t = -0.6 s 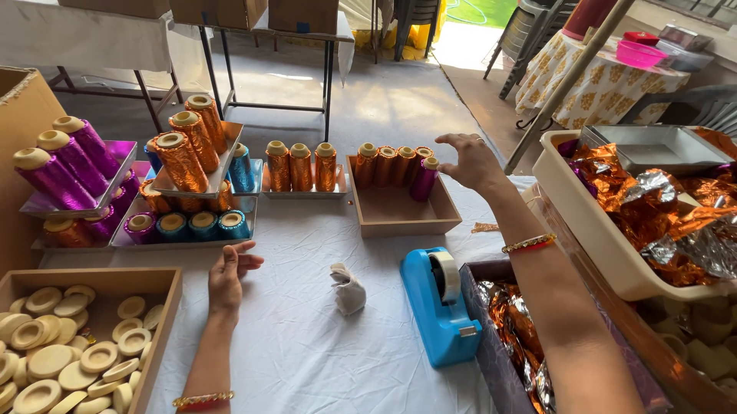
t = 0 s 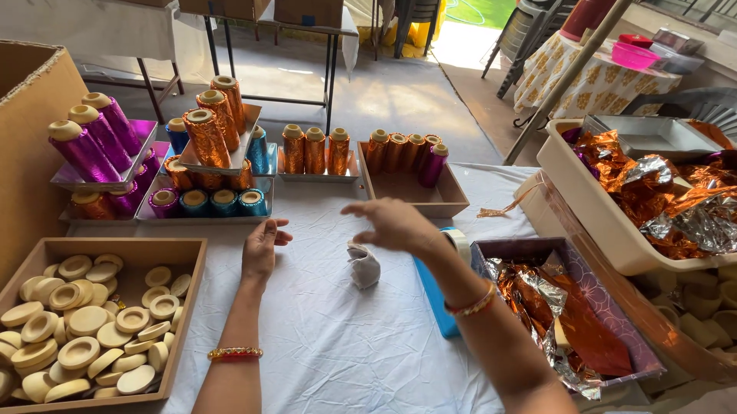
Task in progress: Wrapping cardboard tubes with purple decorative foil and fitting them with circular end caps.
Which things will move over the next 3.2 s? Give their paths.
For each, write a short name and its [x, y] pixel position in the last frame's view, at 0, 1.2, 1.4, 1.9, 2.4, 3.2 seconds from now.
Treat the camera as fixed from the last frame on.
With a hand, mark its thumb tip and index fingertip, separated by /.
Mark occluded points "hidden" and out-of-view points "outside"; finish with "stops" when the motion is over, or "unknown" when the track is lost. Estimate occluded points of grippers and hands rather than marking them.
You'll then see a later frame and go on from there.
small white cloth: [364, 268] [342, 261] [337, 254] [335, 260] [336, 264] [349, 279]
left hand: [271, 219]/[287, 224] [339, 253]/[344, 241] [327, 236]/[326, 228] [321, 237]/[322, 233] [331, 257]/[333, 232] [346, 299]/[363, 262]
right hand: [353, 242]/[341, 212] [353, 259]/[343, 247] [358, 244]/[350, 232] [360, 243]/[354, 230] [673, 265]/[663, 265] outside

